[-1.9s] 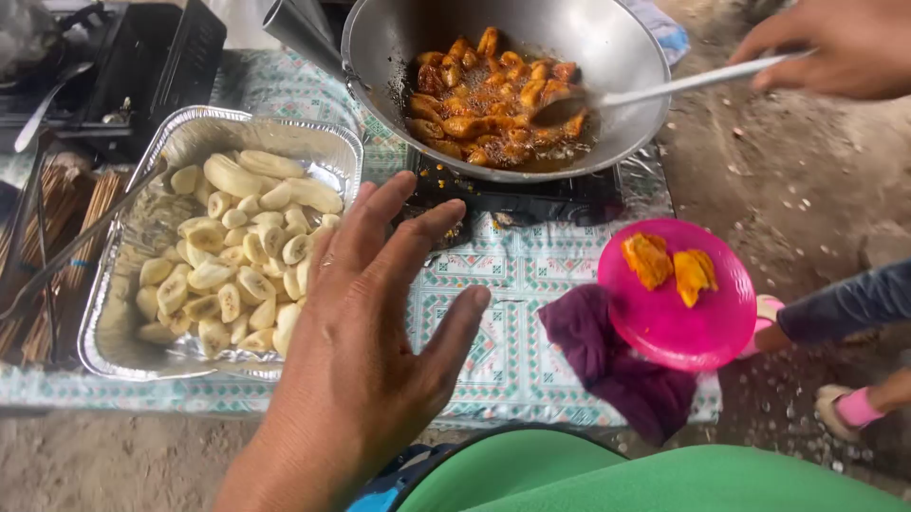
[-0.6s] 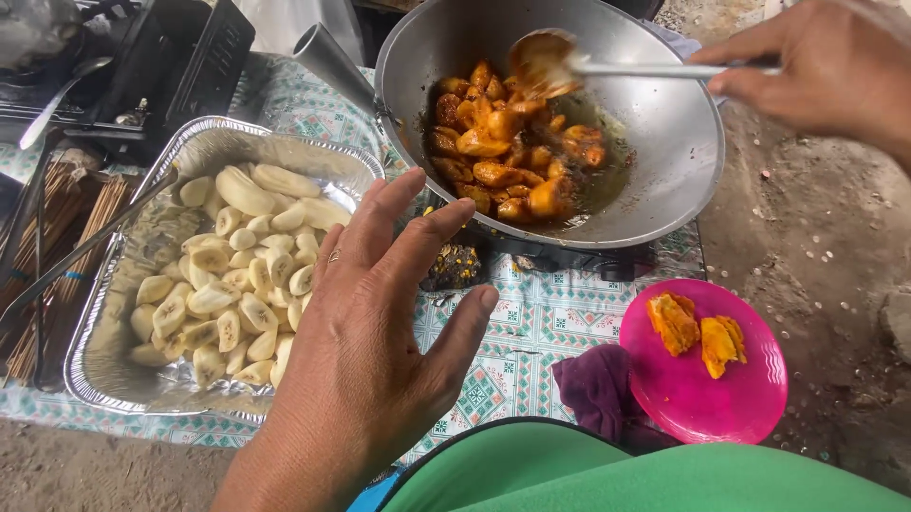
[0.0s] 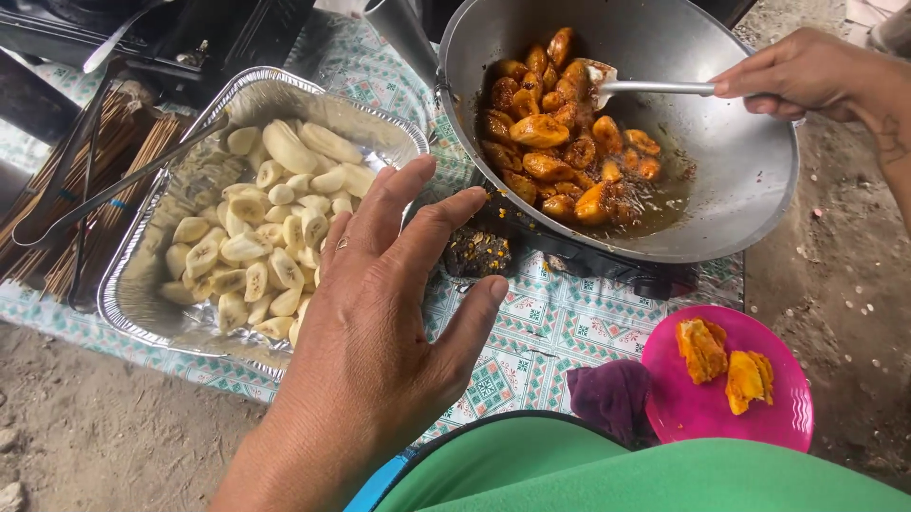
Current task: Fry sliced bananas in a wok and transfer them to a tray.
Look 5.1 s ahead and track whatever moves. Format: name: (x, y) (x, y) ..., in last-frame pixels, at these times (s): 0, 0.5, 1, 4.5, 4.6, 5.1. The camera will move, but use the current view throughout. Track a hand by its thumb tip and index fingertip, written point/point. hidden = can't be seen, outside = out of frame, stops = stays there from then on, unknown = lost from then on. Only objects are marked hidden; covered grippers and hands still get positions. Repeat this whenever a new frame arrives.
long-handled metal spoon: (655, 87) (670, 92) (686, 48) hidden (728, 201) (793, 183)
batch of fried banana pieces: (558, 131) (544, 143) (550, 142) hidden (585, 148) (576, 128)
left hand: (493, 292)/(475, 192) (500, 288)/(481, 191) (497, 290)/(474, 196) (534, 307)/(531, 206) (540, 309)/(541, 207) (551, 309)/(552, 201)
right hand: (726, 91)/(720, 95) (759, 115)/(745, 90) (774, 51)/(772, 43) unknown

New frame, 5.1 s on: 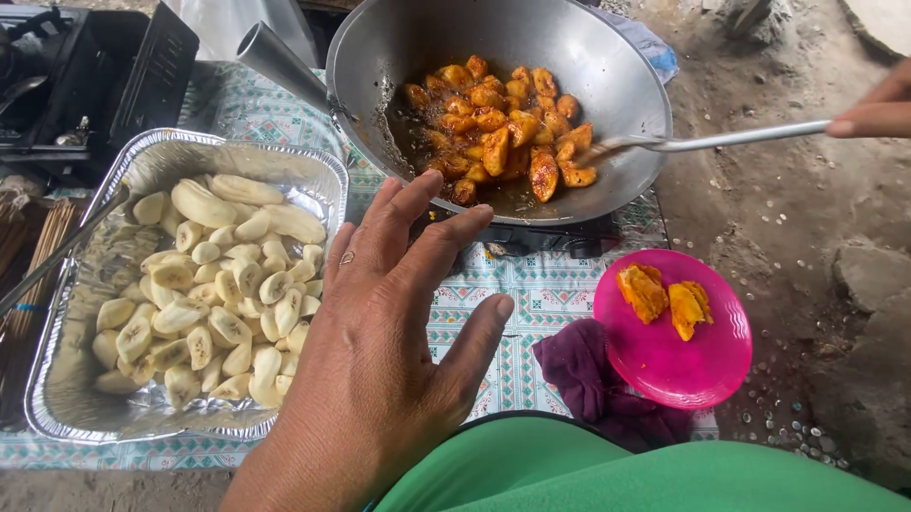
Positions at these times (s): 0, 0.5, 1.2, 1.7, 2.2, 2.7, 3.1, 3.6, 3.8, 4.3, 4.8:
long-handled metal spoon: (705, 141) (633, 109) (592, 185) (578, 186) (578, 186) (578, 186) (578, 186) (591, 184) (623, 106) (655, 53) (551, 97)
rectangular steel tray: hidden hidden hidden outside outside outside (146, 325) (201, 343) (212, 353) (258, 375) (285, 365)
batch of fried banana pieces: (498, 128) (490, 126) (487, 128) (487, 128) (487, 128) (487, 128) (487, 128) (487, 128) (487, 128) (475, 98) (453, 95)
left hand: (501, 311)/(477, 207) (527, 305)/(501, 209) (533, 304)/(510, 211) (509, 300)/(475, 172) (219, 447)/(110, 344) outside outside (45, 445)/(47, 406) (69, 475)/(68, 438) outside/(113, 467) (185, 501)/(148, 452)
right hand: (771, 137)/(784, 140) (730, 119)/(748, 122) (657, 197)/(658, 172) (419, 295)/(413, 303) (110, 463)/(102, 456) (136, 314)/(148, 322) (435, 102)/(434, 112) (693, 207)/(679, 181) (756, 89)/(732, 81) (718, 22)/(714, 19) (600, 101)/(598, 93)

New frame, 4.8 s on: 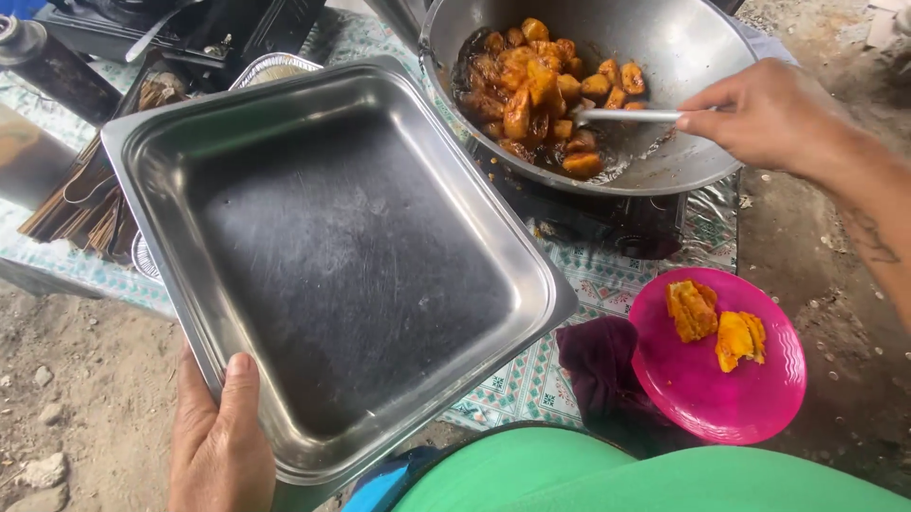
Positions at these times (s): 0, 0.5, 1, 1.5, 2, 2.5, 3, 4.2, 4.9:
long-handled metal spoon: (641, 115) (636, 129) (639, 139) (659, 174) (633, 191) (635, 193) (629, 189) stops
rectangular steel tray: (339, 267) (312, 269) (298, 271) (298, 270) (297, 270) (314, 278) (320, 279) (323, 283) (324, 285)
left hand: (238, 357)/(221, 315) (226, 349)/(209, 309) (234, 339)/(219, 298) (239, 336)/(219, 300) (243, 340)/(221, 299) (266, 353)/(236, 312) (273, 357)/(247, 313) (274, 361)/(246, 322) (306, 374)/(262, 326)
right hand: (688, 126)/(689, 119) (695, 144)/(690, 127) (686, 161)/(677, 134) (704, 211)/(691, 179) (677, 237)/(671, 206) (681, 250)/(673, 204) (670, 247)/(663, 200) (669, 250)/(661, 207) (668, 243)/(658, 207)

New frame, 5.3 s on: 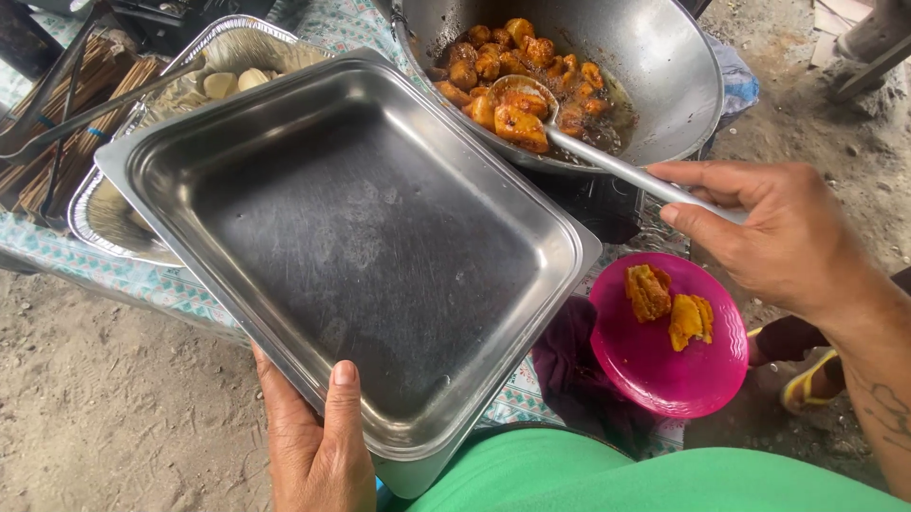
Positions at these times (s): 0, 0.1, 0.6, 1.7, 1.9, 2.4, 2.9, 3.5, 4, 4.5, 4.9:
long-handled metal spoon: (619, 166) (618, 156) (545, 186) (702, 124) (665, 133) (657, 164) (608, 165) (592, 173) (571, 166) (573, 133) (572, 135)
rectangular steel tray: (349, 253) (352, 252) (356, 258) (300, 236) (294, 238) (309, 243) (301, 243) (318, 248) (319, 250) (330, 253) (328, 251)
batch of fried banana pieces: (518, 65) (518, 65) (518, 65) (552, 104) (534, 97) (520, 93) (496, 76) (486, 56) stops
spoonful of fried banana pieces: (507, 117) (504, 105) (414, 226) (352, 216) (347, 219) (357, 224) (356, 223) (368, 224) (375, 226) stops
left hand: (340, 365)/(268, 314) (347, 367)/(272, 319) (344, 374)/(273, 331) (254, 340)/(193, 288) (247, 339)/(192, 289) (254, 344)/(201, 297) (253, 345)/(195, 296) (273, 354)/(212, 304) (287, 358)/(221, 310) (299, 364)/(234, 313) (301, 362)/(233, 314)
right hand: (669, 216)/(655, 178) (680, 222)/(668, 179) (637, 239)/(617, 190) (791, 122)/(766, 108) (746, 146)/(723, 130) (742, 204)/(721, 175) (687, 209)/(668, 183) (670, 235)/(646, 195) (644, 226)/(620, 187) (663, 162)/(632, 144) (659, 167)/(629, 146)

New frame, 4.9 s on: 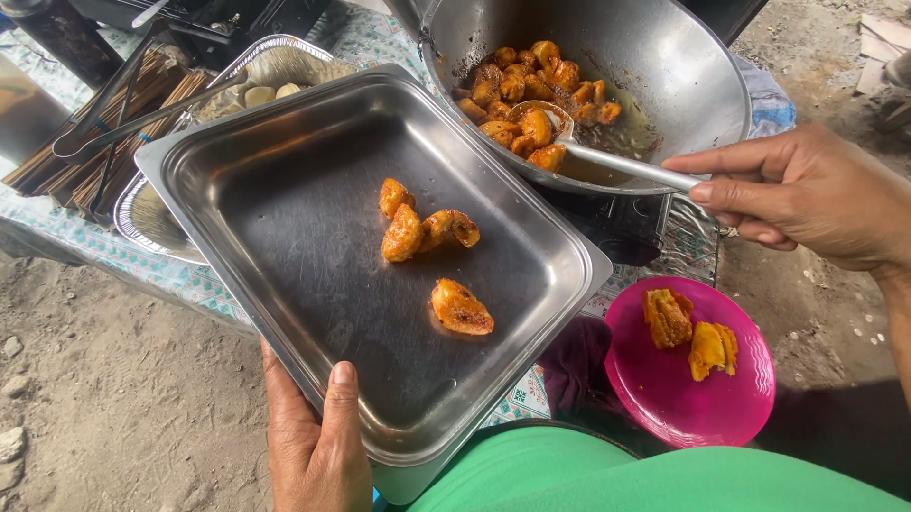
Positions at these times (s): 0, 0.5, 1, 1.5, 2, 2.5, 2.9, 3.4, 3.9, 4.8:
long-handled metal spoon: (612, 161) (606, 159) (604, 156) (606, 156) (609, 157) (562, 203) (552, 129) (727, 94) (685, 120) (651, 149)
rectangular steel tray: (373, 262) (377, 263) (377, 260) (377, 260) (379, 260) (368, 259) (336, 254) (324, 239) (326, 241) (336, 239)
batch of fried banana pieces: (535, 82) (535, 82) (535, 82) (535, 82) (535, 82) (535, 82) (535, 82) (535, 82) (526, 98) (487, 92)
spoonful of fried banana pieces: (424, 239) (427, 240) (428, 240) (427, 238) (429, 237) (422, 238) (392, 231) (380, 223) (370, 226) (383, 228)
left hand: (342, 367)/(281, 316) (345, 367)/(284, 320) (346, 364)/(283, 313) (348, 365)/(286, 317) (351, 363)/(288, 315) (339, 369)/(279, 319) (308, 380)/(247, 335) (274, 374)/(236, 329) (256, 354)/(219, 304) (264, 344)/(232, 297)
right hand: (701, 196)/(670, 173) (696, 199)/(663, 172) (692, 201)/(660, 171) (691, 201)/(660, 170) (699, 201)/(667, 173) (651, 253)/(618, 215) (645, 211)/(624, 155) (780, 109)/(779, 103) (769, 125)/(761, 121) (718, 177)/(711, 155)

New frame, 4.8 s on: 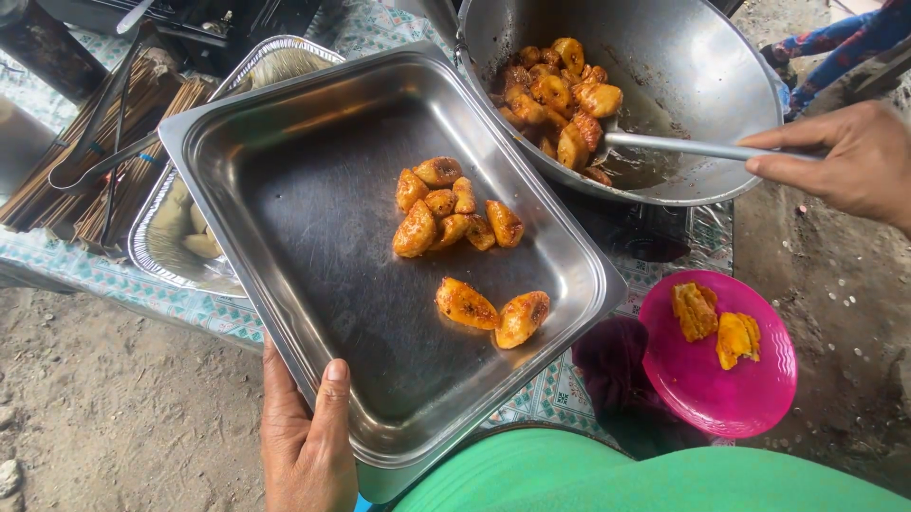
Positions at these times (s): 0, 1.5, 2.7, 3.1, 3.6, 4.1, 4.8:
long-handled metal spoon: (683, 145) (653, 170) (558, 198) (542, 219) (575, 248) (701, 65) (620, 42)
rectangular steel tray: (393, 253) (381, 257) (386, 261) (352, 258) (334, 258) (352, 268) (378, 262)
batch of fried banana pieces: (555, 102) (552, 101) (543, 101) (543, 101) (543, 101) (543, 101) (536, 95)
left hand: (336, 365)/(292, 318) (341, 367)/(286, 320) (348, 373)/(297, 324) (326, 374)/(271, 329) (314, 373)/(258, 325) (318, 373)/(265, 322) (326, 374)/(276, 327)
right hand: (753, 171)/(743, 150) (700, 203)/(698, 179) (658, 247)/(645, 206) (633, 265)/(618, 224) (670, 278)/(645, 241) (769, 103)/(762, 77) (682, 51)/(675, 35)

